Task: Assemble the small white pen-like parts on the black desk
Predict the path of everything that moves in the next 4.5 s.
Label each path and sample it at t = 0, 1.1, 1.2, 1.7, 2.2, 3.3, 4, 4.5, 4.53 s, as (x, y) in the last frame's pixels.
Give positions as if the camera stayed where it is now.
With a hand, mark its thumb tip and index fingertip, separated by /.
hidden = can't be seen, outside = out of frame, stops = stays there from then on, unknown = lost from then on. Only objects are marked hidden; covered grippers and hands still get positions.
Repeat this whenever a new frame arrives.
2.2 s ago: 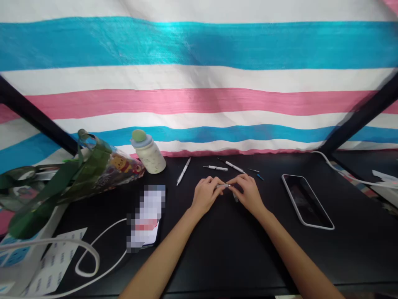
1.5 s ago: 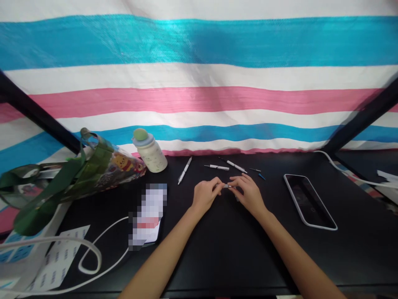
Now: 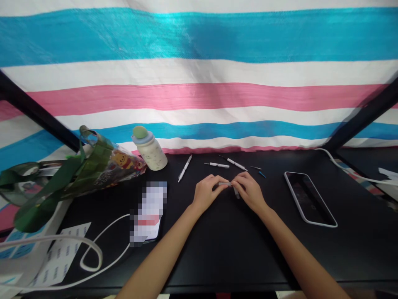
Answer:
right hand: (233, 182)/(231, 186) (234, 182)/(232, 186) (233, 183)/(230, 183) (234, 181)/(231, 186) (233, 181)/(236, 195) (235, 181)/(234, 189) (234, 182)/(232, 183) stops

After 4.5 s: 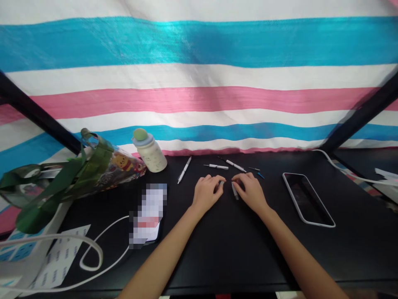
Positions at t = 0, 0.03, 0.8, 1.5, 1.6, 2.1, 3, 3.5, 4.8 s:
left hand: (222, 186)/(225, 183) (222, 187)/(225, 185) (220, 189)/(223, 187) (221, 185)/(222, 184) (220, 183)/(221, 182) (219, 181)/(220, 186) (220, 183)/(222, 181) (218, 182)/(221, 179) (216, 178)/(215, 191)
right hand: (234, 183)/(232, 182) (233, 184)/(232, 183) (229, 186)/(226, 181) (230, 176)/(228, 179) (229, 176)/(229, 183) (227, 180)/(227, 184) (229, 179)/(230, 188) (229, 181)/(225, 179) (226, 183)/(225, 181)

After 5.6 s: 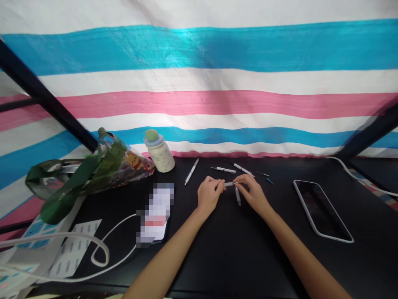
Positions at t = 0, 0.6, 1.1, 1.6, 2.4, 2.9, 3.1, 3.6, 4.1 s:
gray-white pen grip section: (229, 184) (231, 187) (231, 186) (232, 187) (233, 186) (230, 184) (226, 186) (223, 193) hidden
gray-white pen grip section: (238, 197) (238, 197) (238, 197) (238, 197) (238, 197) (238, 197) (238, 197) (240, 193) (230, 187)
left hand: (224, 181)/(225, 192) (226, 183)/(226, 194) (228, 184)/(227, 194) (229, 185)/(227, 192) (231, 188)/(232, 189) (229, 188)/(228, 185) (225, 189)/(224, 189) (227, 194)/(226, 193) (231, 190)/(230, 188)
right hand: (237, 184)/(234, 183) (238, 182)/(236, 190) (241, 181)/(237, 192) (236, 184)/(239, 194) (238, 184)/(238, 190) (237, 184)/(237, 191) (237, 185)/(237, 189) (236, 192)/(233, 191) (236, 184)/(237, 183)

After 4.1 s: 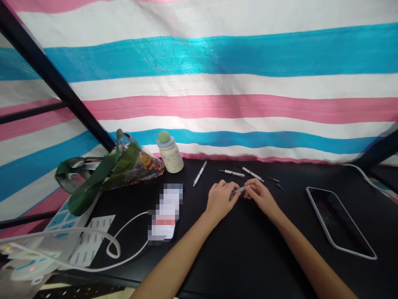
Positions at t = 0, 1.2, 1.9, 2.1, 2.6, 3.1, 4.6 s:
left hand: (240, 193)/(239, 191) (237, 188)/(237, 188) stops

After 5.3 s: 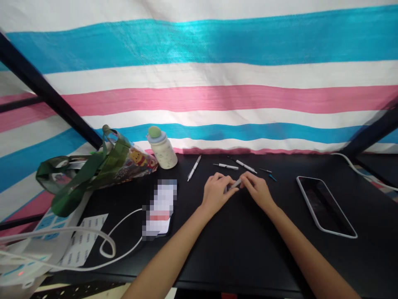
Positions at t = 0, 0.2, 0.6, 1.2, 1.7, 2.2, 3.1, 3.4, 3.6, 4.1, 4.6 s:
gray-white pen grip section: (236, 184) (240, 190) (238, 193) (241, 195) stops
left hand: (238, 190)/(234, 186) (239, 191)/(237, 191) (231, 191)/(231, 186) (225, 189)/(230, 188) (229, 185)/(236, 187) (231, 182)/(233, 182) stops
right hand: (242, 178)/(241, 186) (241, 179)/(240, 186) (238, 182)/(239, 185) (238, 183)/(238, 183) (237, 183)/(235, 183) (239, 181)/(238, 184) (237, 183)/(237, 183) (239, 182)/(236, 180) (238, 182)/(236, 185) stops

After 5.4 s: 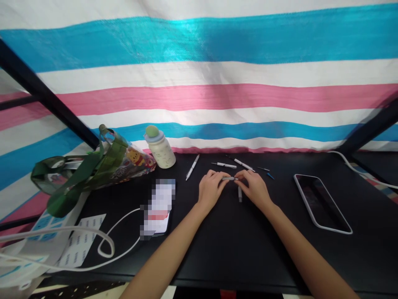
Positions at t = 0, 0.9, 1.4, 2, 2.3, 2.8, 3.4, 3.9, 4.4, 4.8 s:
gray-white pen grip section: (229, 179) (228, 177) (228, 178) (228, 179) (230, 180) (232, 181) hidden hidden (231, 192) (231, 192)
gray-white pen grip section: (240, 194) (240, 194) (240, 194) (240, 194) (240, 194) (240, 194) (240, 194) (240, 193) (233, 183) (230, 179)
left hand: (229, 180)/(230, 178) (228, 180)/(229, 177) (229, 180)/(230, 177) (230, 182)/(231, 178) (229, 182)/(231, 180) (231, 182)/(231, 181) (226, 183)/(229, 184) (231, 187)/(229, 189) (233, 185)/(232, 180) (230, 181)/(232, 179)
right hand: (236, 181)/(236, 180) (236, 181)/(235, 178) (236, 181)/(234, 179) (236, 181)/(235, 179) (236, 181)/(237, 182) (238, 178)/(240, 189) (239, 177)/(238, 181) (235, 185)/(238, 186) (238, 177)/(239, 177) (239, 176)/(237, 180)

